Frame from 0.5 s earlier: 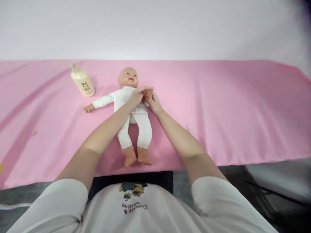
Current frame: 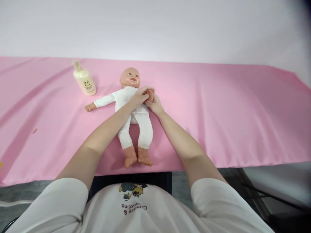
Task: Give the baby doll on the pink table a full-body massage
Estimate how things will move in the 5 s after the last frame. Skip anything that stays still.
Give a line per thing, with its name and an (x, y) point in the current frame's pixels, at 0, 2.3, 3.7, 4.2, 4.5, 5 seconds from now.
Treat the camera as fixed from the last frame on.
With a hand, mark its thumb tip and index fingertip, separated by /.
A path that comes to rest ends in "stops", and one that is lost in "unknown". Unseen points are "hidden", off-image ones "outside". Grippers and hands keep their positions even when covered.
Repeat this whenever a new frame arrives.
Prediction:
right hand: (142, 100)/(143, 92) (152, 91)/(152, 88) (153, 89)/(152, 94) (158, 88)/(152, 91) (149, 94)/(151, 88) (172, 86)/(169, 87)

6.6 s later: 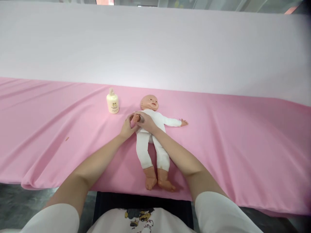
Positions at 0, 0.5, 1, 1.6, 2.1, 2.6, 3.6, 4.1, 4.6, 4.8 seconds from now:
left hand: (139, 125)/(135, 114) (138, 125)/(138, 118) (141, 125)/(137, 126) (141, 124)/(139, 126) (137, 124)/(139, 124) (140, 125)/(135, 115) (143, 126)/(139, 119) (141, 124)/(139, 122) (139, 122)/(135, 121) (139, 122)/(135, 123)
right hand: (133, 122)/(132, 116) (135, 124)/(134, 121) (134, 128)/(132, 121) (136, 129)/(130, 121) (135, 128)/(131, 122) (137, 124)/(133, 120) (137, 121)/(136, 122) (136, 126)/(134, 122) (135, 124)/(133, 118) (135, 125)/(134, 116)

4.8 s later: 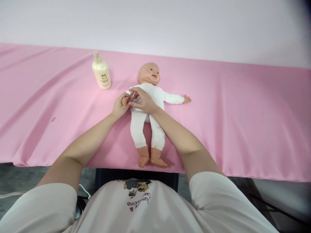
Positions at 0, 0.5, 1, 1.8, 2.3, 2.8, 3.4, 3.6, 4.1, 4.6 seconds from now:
left hand: (134, 99)/(129, 100) (131, 96)/(128, 95) (126, 94)/(125, 96) (101, 80)/(102, 86) (97, 83)/(99, 84) (135, 122)/(136, 118) (151, 155)/(152, 156) (153, 155)/(151, 153) (147, 165)/(148, 152) (149, 169)/(149, 160)
right hand: (128, 103)/(128, 91) (130, 100)/(127, 92) (131, 101)/(127, 98) (130, 103)/(128, 103) (139, 128)/(129, 127) (148, 152)/(135, 150) (146, 153)/(142, 149) (149, 153)/(145, 150) (152, 152)/(153, 154) (145, 159)/(146, 159)

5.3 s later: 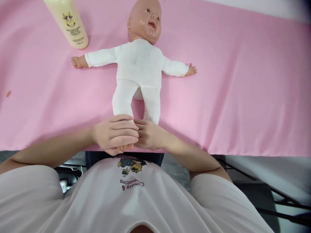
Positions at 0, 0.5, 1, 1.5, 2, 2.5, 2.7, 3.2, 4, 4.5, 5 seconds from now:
left hand: (125, 150)/(135, 141) (130, 139)/(137, 129) (130, 145)/(143, 130) (128, 147)/(139, 135) (127, 161)/(134, 142) unknown
right hand: (127, 141)/(131, 141) (134, 139)/(136, 141) (131, 136)/(128, 134) (138, 137)/(135, 139) (134, 140)/(134, 140) (128, 150)/(122, 137) (129, 150)/(123, 140) (130, 147)/(124, 138) (135, 153)/(128, 137) (135, 148)/(127, 138) (133, 143)/(127, 139)

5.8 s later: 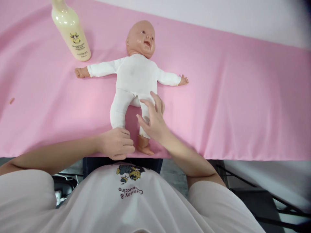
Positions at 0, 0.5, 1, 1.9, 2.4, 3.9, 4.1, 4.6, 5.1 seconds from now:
left hand: (130, 152)/(130, 153) (130, 151)/(129, 153) (133, 148)/(150, 141) (130, 142)/(139, 140) (130, 147)/(136, 147) (134, 147)/(144, 151) (136, 146)/(144, 149) (132, 149)/(142, 139) (132, 140)/(137, 131)
right hand: (137, 116)/(138, 103) (142, 111)/(146, 95) (163, 112)/(160, 94) (138, 136)/(136, 130) (137, 149)/(138, 141) (143, 124)/(136, 128) (147, 129)/(135, 127) (142, 150)/(127, 131) (135, 136)/(131, 136)

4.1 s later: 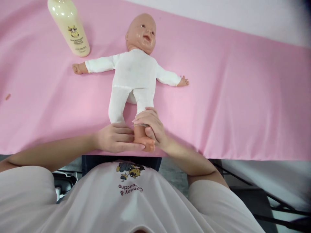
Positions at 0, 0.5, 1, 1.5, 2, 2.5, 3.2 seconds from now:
left hand: (135, 145)/(143, 147) (131, 147)/(141, 138) (131, 138)/(137, 130) (129, 137)/(136, 136) (128, 137)/(133, 137) (127, 127)/(133, 127) (121, 103)/(126, 101)
right hand: (146, 127)/(134, 125) (140, 148)/(126, 129) (134, 134)/(130, 135) (131, 149)/(132, 141) (127, 149)/(131, 143) (128, 153)/(133, 144) (125, 144)/(125, 145)

